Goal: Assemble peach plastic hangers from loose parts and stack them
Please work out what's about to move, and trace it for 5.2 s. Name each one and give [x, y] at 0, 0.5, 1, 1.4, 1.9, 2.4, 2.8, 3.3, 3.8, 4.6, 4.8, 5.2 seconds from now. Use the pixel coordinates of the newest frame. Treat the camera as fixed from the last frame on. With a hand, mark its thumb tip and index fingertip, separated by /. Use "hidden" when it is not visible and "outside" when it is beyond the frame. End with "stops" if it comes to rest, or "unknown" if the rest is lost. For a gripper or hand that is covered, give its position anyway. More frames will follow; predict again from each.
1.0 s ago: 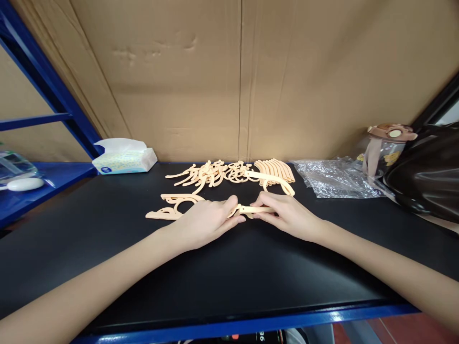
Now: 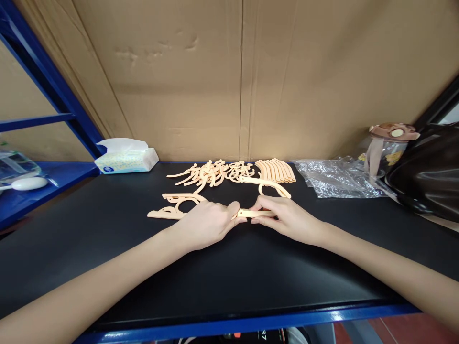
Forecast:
peach hanger assembly with hook: [273, 188] [268, 193] [267, 194] [267, 195] [268, 193] [272, 185] [264, 181] [263, 183] [267, 179] [268, 179] [266, 180] [244, 195]
curved peach hanger bar: [235, 216] [235, 216] [234, 220] [234, 221] [234, 221] [232, 215] [229, 213] [231, 219] [239, 190] [245, 204] [245, 205] [251, 203]
left hand: [243, 218]/[229, 220] [241, 216]/[228, 215] [242, 219]/[229, 220] [242, 223]/[230, 221] [243, 224]/[232, 223] [241, 216]/[227, 220] [241, 212]/[224, 216] [238, 223]/[226, 224] [229, 203]/[239, 206] [238, 213]/[230, 211] [238, 213]/[230, 212] [237, 194]/[234, 184]
right hand: [255, 220]/[256, 220] [253, 222]/[255, 220] [254, 224]/[257, 222] [254, 225]/[256, 223] [255, 224]/[257, 222] [256, 217]/[254, 214] [269, 193]/[267, 195] [268, 189]/[261, 188] [270, 184]/[264, 181] [264, 192]/[266, 189] [264, 192]/[265, 190] [261, 200]/[255, 200]

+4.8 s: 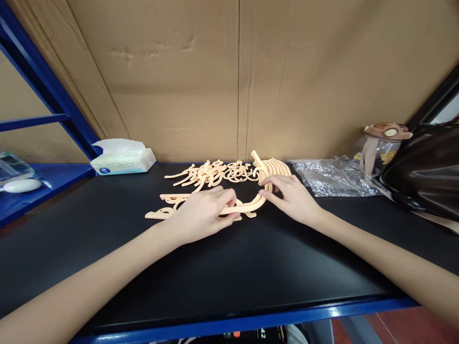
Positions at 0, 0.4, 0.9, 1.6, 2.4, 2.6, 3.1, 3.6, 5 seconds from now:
peach hanger assembly with hook: [264, 180] [241, 195] [237, 201] [228, 201] [226, 214] [226, 215] [228, 212] [230, 205] [230, 198]
curved peach hanger bar: [243, 204] [249, 203] [228, 212] [221, 214] [233, 246] [234, 246] [238, 246] [240, 245] [241, 209]
notched peach hanger arm: [241, 215] [241, 215] [241, 215] [241, 215] [274, 211] [267, 199] [266, 191] [263, 189] hidden
left hand: [236, 212]/[228, 211] [235, 193]/[232, 184] [234, 196]/[225, 177] [226, 193]/[223, 184] [231, 208]/[236, 204] [231, 209]/[232, 213] [232, 210]/[232, 211] [243, 261]/[239, 240] [242, 213]/[235, 220]
right hand: [262, 191]/[263, 189] [258, 200]/[253, 200] [253, 230]/[237, 210] [253, 221]/[245, 215] [259, 205]/[267, 202] [267, 200]/[262, 200] [269, 193]/[264, 193] [263, 191]/[260, 196] [256, 203]/[269, 214]

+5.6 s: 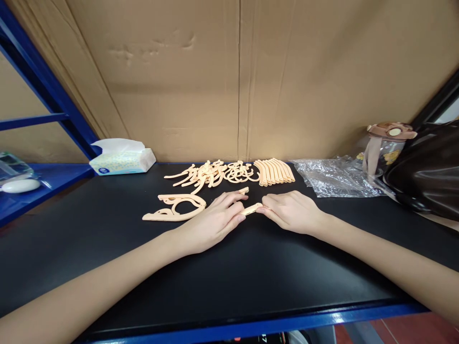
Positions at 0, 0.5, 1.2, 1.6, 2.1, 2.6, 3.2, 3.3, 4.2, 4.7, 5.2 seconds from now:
peach hanger assembly with hook: [232, 202] [234, 203] [230, 209] [229, 208] [231, 211] [238, 214] [247, 221] [247, 223] [242, 206] [183, 198] [180, 203]
curved peach hanger bar: [244, 212] [243, 218] [239, 227] [243, 228] [245, 228] [254, 222] [264, 223] [263, 223] [249, 192] [192, 187] [189, 194]
notched peach hanger arm: hidden hidden [254, 208] [254, 210] [264, 217] [259, 202] [248, 204] [244, 207] [229, 188] hidden hidden
left hand: [244, 217]/[243, 225] [245, 223]/[245, 224] [247, 237]/[246, 200] [245, 237]/[241, 196] [223, 204]/[235, 191] [224, 208]/[238, 203] [236, 231]/[245, 209] [239, 238]/[247, 201] [237, 227]/[244, 189] [180, 210]/[193, 187] [173, 218]/[189, 189]
right hand: [259, 208]/[271, 212] [264, 216]/[273, 220] [255, 234]/[264, 228] [258, 240]/[267, 231] [271, 228]/[248, 218] [265, 206]/[260, 206] [258, 212]/[254, 213] [257, 214]/[253, 216] [257, 206]/[263, 213] [255, 207]/[252, 211] [255, 210]/[252, 214]

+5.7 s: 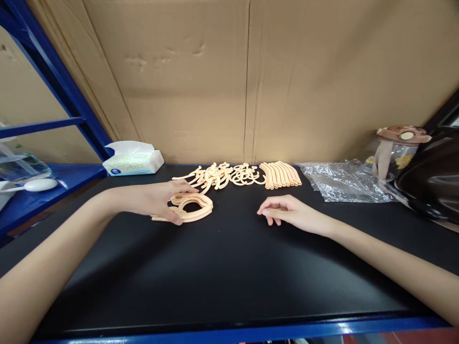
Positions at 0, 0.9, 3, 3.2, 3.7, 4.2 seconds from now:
notched peach hanger arm: [184, 177] [184, 177] [195, 166] [201, 154] [251, 213] [248, 211]
left hand: [184, 220]/[200, 194] [173, 220]/[194, 195] [199, 172]/[195, 164] [202, 166]/[201, 158] [246, 223]/[251, 207] [245, 219]/[253, 207]
right hand: [262, 213]/[260, 218] [263, 213]/[259, 218] [264, 214]/[260, 219] [264, 211]/[259, 214] [267, 202]/[263, 201] [260, 220]/[258, 208]

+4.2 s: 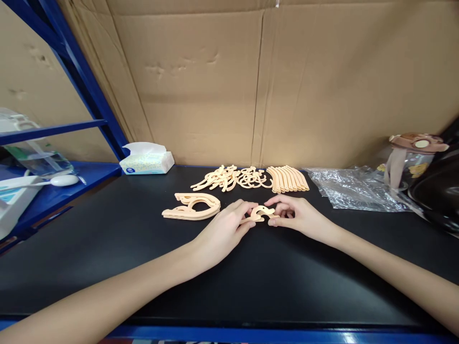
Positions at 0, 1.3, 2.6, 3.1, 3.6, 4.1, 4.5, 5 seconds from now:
curved peach hanger bar: hidden hidden [299, 177] [300, 175] [270, 209] [265, 232] [263, 236] [264, 232]
curved peach hanger bar: hidden hidden [295, 176] [297, 173] [269, 204] [264, 227] stops
left hand: [254, 221]/[262, 209] [248, 217]/[253, 216] [250, 218]/[258, 211] [250, 218]/[258, 212] [257, 217]/[257, 197] [256, 237]/[253, 230] [253, 240]/[248, 236] [258, 237]/[248, 231]
right hand: [269, 222]/[266, 211] [268, 218]/[262, 216] [295, 171]/[298, 169] [300, 171]/[302, 169] [274, 213]/[267, 206] [270, 234]/[265, 231] [266, 237]/[265, 234] [265, 235]/[263, 230]

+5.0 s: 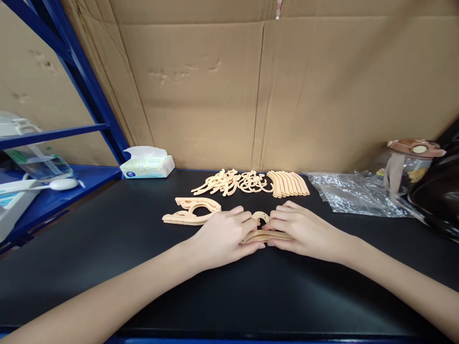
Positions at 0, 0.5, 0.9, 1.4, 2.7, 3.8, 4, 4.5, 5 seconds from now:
curved peach hanger bar: [267, 238] [271, 240] [271, 240] [271, 240] [271, 240] [281, 247] [278, 252] [237, 240] [239, 232]
peach hanger hook: hidden hidden [263, 183] [257, 176] [267, 214] [275, 205] [276, 207] stops
left hand: [262, 244]/[251, 237] [245, 214]/[247, 219] [227, 207]/[241, 203] [231, 205]/[241, 202] [266, 245]/[252, 242] [259, 238]/[249, 239] [264, 224]/[259, 225] [256, 203]/[258, 219] [261, 242]/[271, 231]
right hand: [268, 242]/[266, 236] [274, 211]/[273, 210] [269, 189]/[271, 190] [264, 182]/[266, 186] [274, 223]/[264, 224] [275, 214]/[273, 210] [276, 215]/[274, 212] [275, 215]/[278, 216] [277, 218]/[274, 215]

